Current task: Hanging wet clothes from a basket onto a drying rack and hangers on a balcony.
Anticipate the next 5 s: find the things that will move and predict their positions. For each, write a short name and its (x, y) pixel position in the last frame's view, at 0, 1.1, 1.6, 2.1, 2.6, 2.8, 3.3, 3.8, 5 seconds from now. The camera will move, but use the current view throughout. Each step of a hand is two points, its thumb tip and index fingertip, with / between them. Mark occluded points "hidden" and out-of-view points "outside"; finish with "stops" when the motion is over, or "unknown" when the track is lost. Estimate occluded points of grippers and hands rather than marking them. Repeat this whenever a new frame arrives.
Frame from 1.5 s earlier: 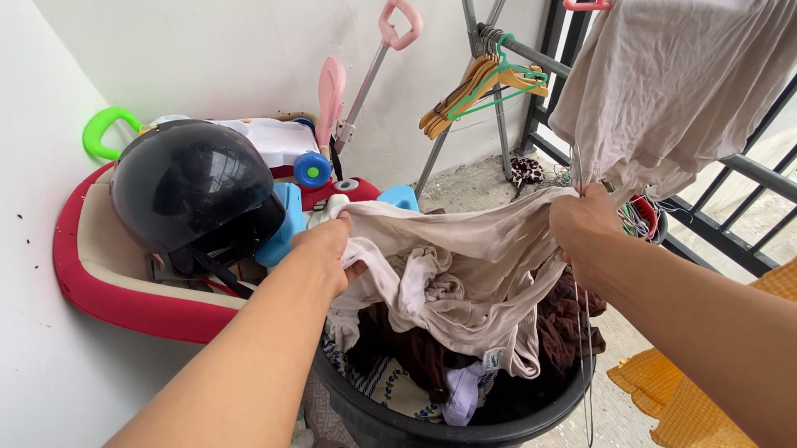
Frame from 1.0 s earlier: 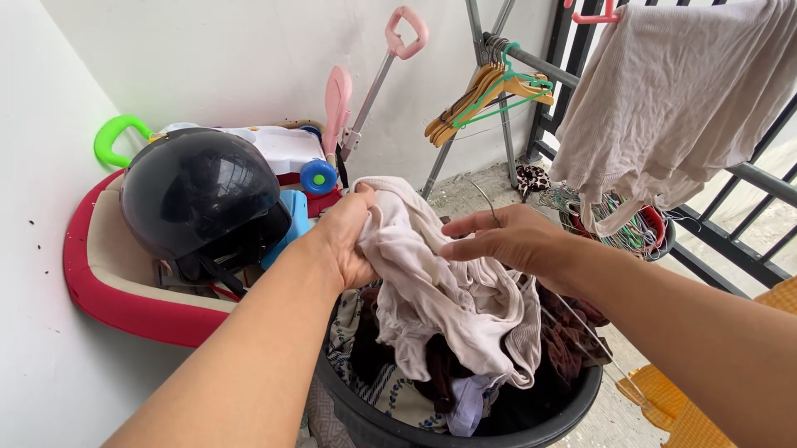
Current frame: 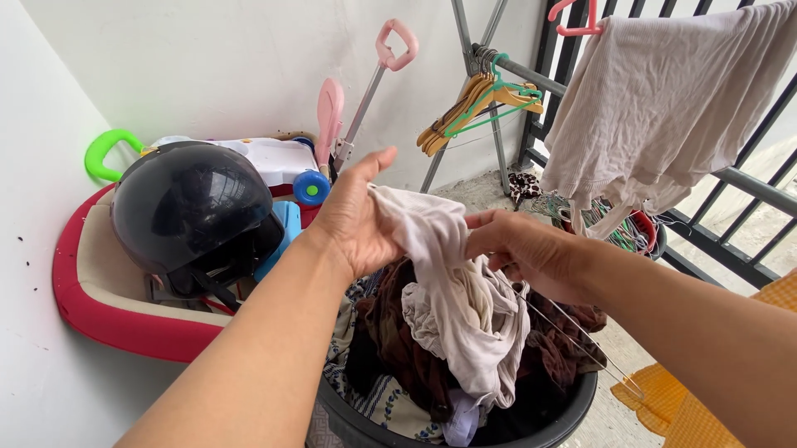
beige ribbed tank top: (458, 289) (460, 257) (442, 271) (457, 273) (466, 268) (455, 242) (458, 264) (463, 257) (458, 286)
thin silver wire hanger: (548, 311) (573, 297) (592, 274) (557, 298) (567, 287) (560, 280) (605, 296) (632, 311) (629, 343)
left hand: (394, 150)/(433, 194) (327, 168)/(336, 185) (320, 152)/(394, 175) (391, 181)/(384, 194) (372, 284)/(352, 254) (325, 216)/(312, 212) (348, 211)/(343, 209) (378, 216)/(359, 234) (375, 223)/(391, 220)
right hand: (473, 248)/(462, 233) (513, 203)/(527, 213) (520, 215)/(514, 207) (514, 195)/(503, 196) (595, 181)/(579, 167) (601, 176)/(585, 168) (591, 184)/(627, 173) (559, 212)/(579, 210) (582, 222)/(579, 247)

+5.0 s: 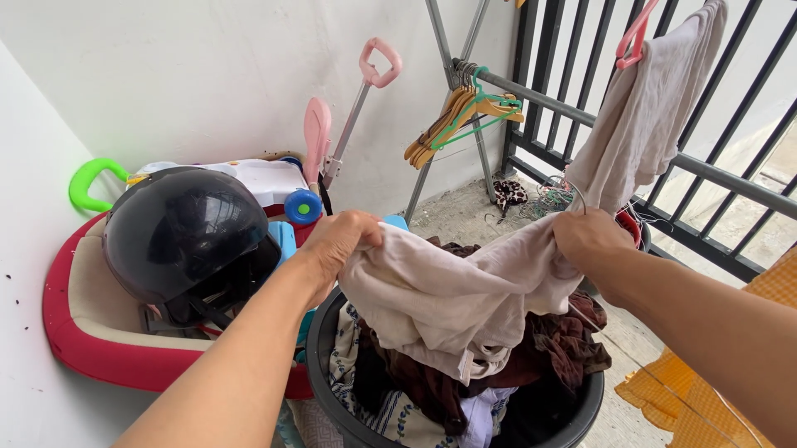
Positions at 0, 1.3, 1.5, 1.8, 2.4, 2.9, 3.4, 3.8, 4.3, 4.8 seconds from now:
beige ribbed tank top: (451, 292) (457, 281) (455, 285) (445, 274) (458, 306) (462, 295) (444, 256) (433, 253) (437, 263) (432, 279)
thin silver wire hanger: (616, 336) (507, 233) (492, 243) (477, 242) (463, 243) (477, 226) (497, 258) (484, 261) (511, 246) (502, 232)
left hand: (366, 237)/(381, 232) (430, 242)/(443, 198) (465, 275)/(448, 241) (425, 210)/(420, 214) (407, 217)/(419, 216) (447, 299)/(424, 274) (422, 184)/(441, 194) (426, 177)/(451, 196) (371, 189)/(364, 207) (428, 221)/(400, 221)
right hand: (563, 223)/(563, 248) (481, 187)/(487, 184) (460, 199)/(454, 187) (474, 190)/(444, 187) (474, 193)/(446, 181) (478, 163)/(454, 156) (481, 208)/(455, 195) (466, 211)/(447, 194) (519, 206)/(499, 194) (511, 181)/(497, 171)

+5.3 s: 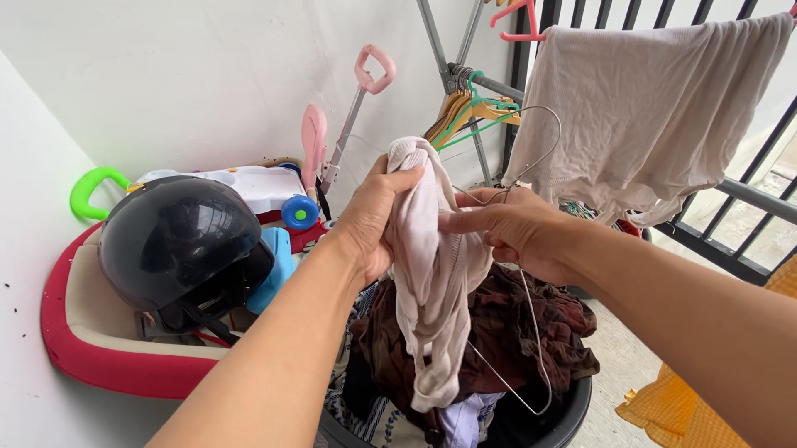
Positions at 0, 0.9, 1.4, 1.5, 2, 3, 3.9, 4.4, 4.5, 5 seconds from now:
beige ribbed tank top: (433, 255) (460, 290) (442, 258) (450, 270) (463, 297) (463, 290) (463, 309) (433, 298) (441, 289) (416, 271)
thin silver wire hanger: (473, 249) (505, 248) (496, 264) (500, 263) (510, 248) (487, 231) (468, 206) (445, 196) (448, 192) (399, 139)
left hand: (418, 163)/(424, 151) (385, 199)/(427, 222) (378, 151)/(447, 174) (401, 169)/(458, 190) (433, 263)/(441, 228) (378, 168)/(389, 171) (406, 205)/(398, 228) (369, 189)/(377, 206) (373, 188)/(381, 207) (319, 131)/(327, 146)
right hand: (447, 219)/(447, 204) (501, 221)/(515, 211) (512, 204)/(492, 223) (520, 195)/(502, 213) (524, 179)/(508, 201) (503, 184)/(501, 216) (441, 164)/(446, 168) (533, 230)/(562, 188) (529, 247)/(568, 217) (517, 174)/(508, 189)

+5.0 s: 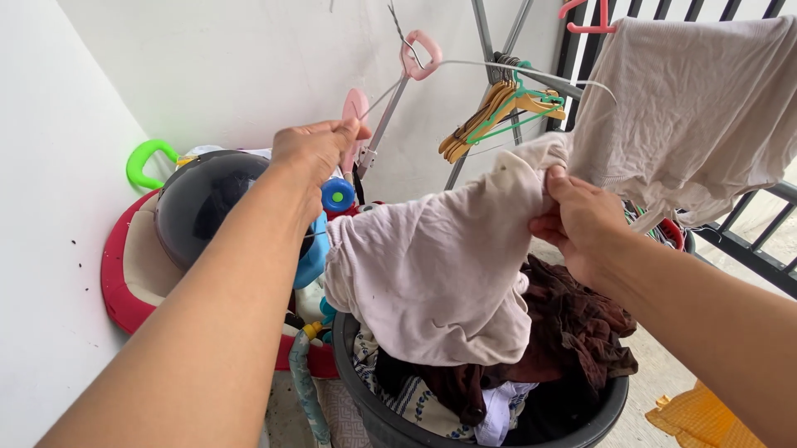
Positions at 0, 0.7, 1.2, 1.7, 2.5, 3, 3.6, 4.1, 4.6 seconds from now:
beige ribbed tank top: (442, 261) (443, 226) (436, 265) (446, 246) (454, 267) (438, 276) (452, 283) (444, 262) (443, 276)
thin silver wire hanger: (436, 131) (384, 89) (417, 108) (434, 153) (438, 143) (432, 167) (411, 182) (426, 197) (423, 182)
left hand: (359, 119)/(366, 134) (289, 104)/(303, 112) (316, 106)/(330, 113) (364, 153)/(376, 162) (354, 137)/(362, 150) (356, 148)/(362, 171) (356, 262)/(334, 257) (319, 164)/(312, 166) (323, 219)/(278, 240)
right hand: (551, 173)/(541, 187) (603, 183)/(603, 182) (533, 213)/(538, 220) (488, 115)/(454, 135) (516, 172)/(553, 148) (501, 156)/(537, 112) (466, 153)/(486, 182) (469, 173)/(480, 209) (470, 140)/(497, 173)

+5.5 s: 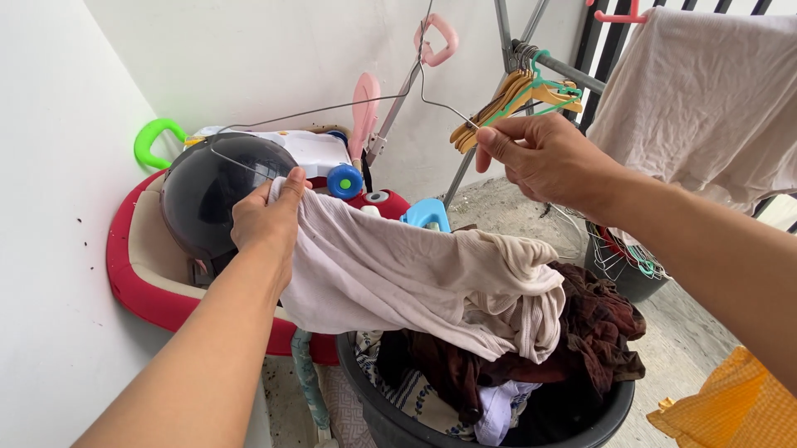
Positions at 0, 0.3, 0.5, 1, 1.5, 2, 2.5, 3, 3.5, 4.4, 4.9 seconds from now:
beige ribbed tank top: (423, 280) (454, 309) (489, 323) outside outside outside outside outside outside outside outside
thin silver wire hanger: (405, 168) (434, 170) (472, 167) (536, 283) (486, 342) (428, 411) (384, 427) (426, 421) (377, 389) (562, 284) (559, 286)
left hand: (296, 172)/(300, 191) (318, 228)/(311, 204) (317, 251)/(302, 236) (271, 353)/(224, 381) outside outside outside/(394, 375) outside outside (586, 356)/(578, 331) (685, 340)/(694, 337)
right hand: (473, 139)/(480, 181) (539, 103)/(535, 163) (619, 78)/(603, 145) (728, 194)/(690, 259) (673, 249)/(631, 296) (533, 324)/(509, 345) (506, 347)/(446, 362) (504, 359)/(462, 373) (507, 314)/(466, 322) (679, 260)/(628, 244) (665, 263)/(613, 258)

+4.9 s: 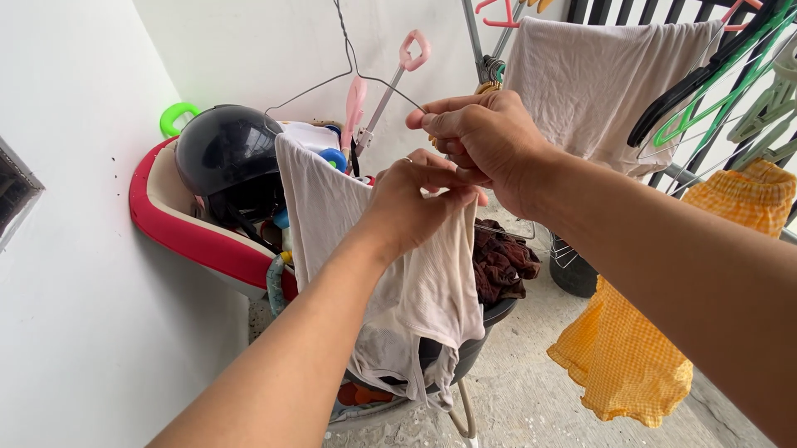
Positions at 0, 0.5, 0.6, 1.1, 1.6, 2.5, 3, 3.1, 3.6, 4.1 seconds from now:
beige ribbed tank top: (392, 286) (395, 289) (394, 291) (383, 286) (428, 269) (518, 268) (557, 222) (560, 211) (551, 183) (560, 164)
thin silver wire hanger: (380, 137) (381, 152) (374, 151) (379, 151) (445, 117) (540, 132) (583, 92) (596, 75) (605, 67) (620, 55)
left hand: (473, 195)/(481, 195) (396, 225)/(411, 209) (383, 226)/(397, 209) (324, 226)/(335, 205) (399, 201)/(391, 166) (493, 126)/(505, 150) (494, 103)/(526, 132) (502, 87)/(537, 122) (503, 72)/(525, 105) (516, 70)/(536, 104)
right hand: (429, 123)/(414, 127) (433, 136)/(420, 140) (433, 137)/(422, 141) (461, 126)/(446, 135) (526, 101)/(512, 107) (535, 83)/(535, 57) (577, 21)/(579, 3) (585, 18)/outside (581, 33)/(584, 21) (592, 29)/(601, 17)

